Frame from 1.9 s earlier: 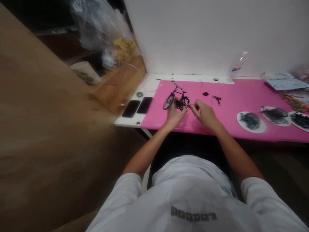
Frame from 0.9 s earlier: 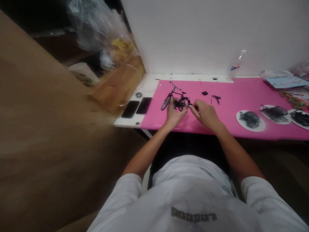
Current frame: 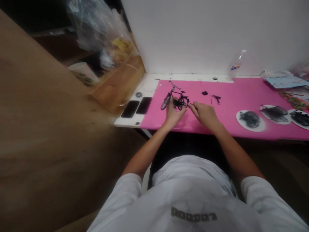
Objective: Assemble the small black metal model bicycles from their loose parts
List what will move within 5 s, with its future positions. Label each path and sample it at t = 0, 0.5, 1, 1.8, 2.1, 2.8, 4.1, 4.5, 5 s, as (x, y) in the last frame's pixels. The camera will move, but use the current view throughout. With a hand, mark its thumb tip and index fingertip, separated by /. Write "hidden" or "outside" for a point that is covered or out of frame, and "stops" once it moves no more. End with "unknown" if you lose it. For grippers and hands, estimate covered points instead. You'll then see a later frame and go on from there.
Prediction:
small black model bicycle: (176, 99) (176, 99) (177, 100) (178, 101) (180, 103) (183, 100) (181, 100) (181, 100) (177, 101)
small thin screwdriver: (192, 105) (193, 106) (198, 105) (199, 99) (198, 104) (201, 101) (190, 109) (187, 110) (193, 108)
left hand: (186, 106)/(178, 101) (187, 105)/(178, 101) (185, 107)/(179, 102) (185, 101)/(184, 103) (187, 105)/(186, 104) (186, 104)/(182, 100) (186, 102)/(181, 101) (186, 104)/(181, 102) (182, 103)/(177, 101)
right hand: (189, 105)/(193, 109) (190, 106)/(192, 109) (193, 102)/(196, 111) (195, 98)/(196, 105) (189, 102)/(196, 110) (191, 99)/(200, 107) (187, 109)/(187, 108) (184, 111)/(184, 110) (190, 109)/(189, 107)

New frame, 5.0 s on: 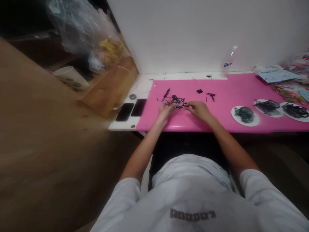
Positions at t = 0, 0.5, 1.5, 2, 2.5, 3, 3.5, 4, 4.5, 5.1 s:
small thin screwdriver: (188, 106) (186, 115) (197, 102) (191, 97) (191, 95) (191, 93) (191, 93) (193, 94) stops
right hand: (185, 108)/(184, 106) (184, 118)/(184, 119) (194, 104)/(194, 102) (190, 98)/(190, 97) (189, 96)/(191, 96) (190, 94)/(192, 94) (190, 94)/(190, 95) (192, 94)/(194, 95) stops

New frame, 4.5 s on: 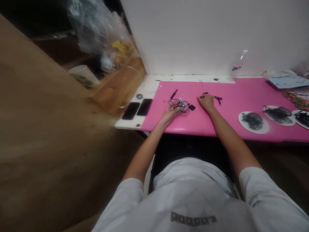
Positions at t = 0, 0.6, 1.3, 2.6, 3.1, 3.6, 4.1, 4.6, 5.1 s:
small thin screwdriver: (201, 97) (199, 96) (200, 96) (191, 113) (190, 114) (190, 115) (190, 115) (190, 114) (193, 112)
right hand: (199, 97)/(200, 98) (199, 97)/(200, 97) (199, 96)/(200, 96) (186, 114)/(186, 114) (186, 115)/(186, 116) (186, 116)/(186, 116) (186, 117)/(187, 117) (185, 116)/(188, 116) (186, 114)/(189, 114)

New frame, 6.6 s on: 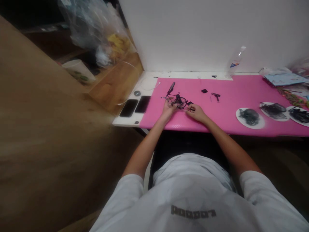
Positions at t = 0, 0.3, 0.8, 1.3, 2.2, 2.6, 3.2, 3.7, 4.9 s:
small thin screwdriver: (191, 109) (192, 108) (193, 107) (195, 105) (195, 106) (195, 106) (195, 106) (194, 106) (205, 101)
left hand: (179, 104)/(173, 98) (180, 104)/(174, 99) (180, 104)/(175, 99) (184, 102)/(176, 95) (188, 102)/(183, 99) (187, 102)/(182, 99) (187, 101)/(182, 98) stops
right hand: (185, 111)/(188, 111) (185, 110)/(188, 110) (186, 108)/(187, 109) (186, 104)/(188, 105) (187, 105)/(187, 103) (187, 105)/(186, 103) (186, 106)/(186, 103) (185, 107)/(186, 106) (202, 103)/(201, 103)

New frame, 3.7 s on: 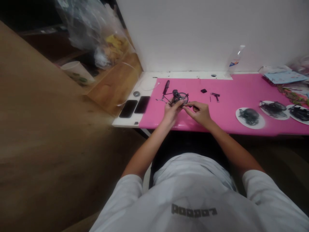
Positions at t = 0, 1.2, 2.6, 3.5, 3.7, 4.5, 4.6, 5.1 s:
small black model bicycle: (174, 96) (172, 96) (176, 97) (176, 97) (177, 97) (179, 98) stops
small thin screwdriver: (193, 106) (204, 101) (202, 105) (200, 107) (201, 103) stops
left hand: (184, 100)/(180, 99) (184, 100)/(179, 98) (188, 103)/(182, 98) (188, 103)/(182, 99) (188, 103)/(182, 99) (192, 107)/(186, 100) (192, 107)/(186, 100) (194, 108)/(186, 99)
right hand: (183, 107)/(185, 106) (201, 103)/(200, 103) (198, 107)/(199, 109) (198, 110)/(197, 110) (196, 104)/(195, 104) (191, 105)/(191, 105) stops

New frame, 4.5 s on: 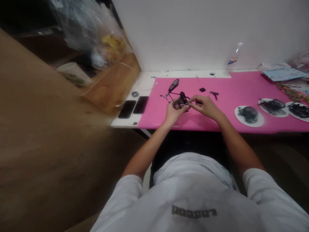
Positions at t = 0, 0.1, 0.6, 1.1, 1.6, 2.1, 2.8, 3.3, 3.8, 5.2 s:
small black model bicycle: (178, 97) (178, 97) (179, 96) (181, 97) (182, 98) (183, 99) (182, 98) (180, 97) (177, 97) (170, 94)
small thin screwdriver: (196, 102) (196, 102) (199, 102) (199, 102) (200, 102) (200, 103) (199, 102) (198, 102) (193, 97) (191, 104)
left hand: (190, 106)/(184, 99) (191, 106)/(184, 99) (193, 107)/(184, 98) (193, 109)/(186, 99) (194, 110)/(187, 100) (193, 113)/(188, 102) (192, 111)/(187, 101) (190, 108)/(185, 101) (188, 105)/(182, 99) (183, 100)/(176, 94)
right hand: (189, 105)/(189, 104) (189, 105)/(189, 104) (189, 105)/(190, 104) (189, 107)/(191, 107) (190, 109)/(191, 108) (191, 110)/(192, 108) (189, 109)/(191, 108) (188, 108)/(189, 107) (191, 99)/(185, 96) (189, 103)/(185, 105)

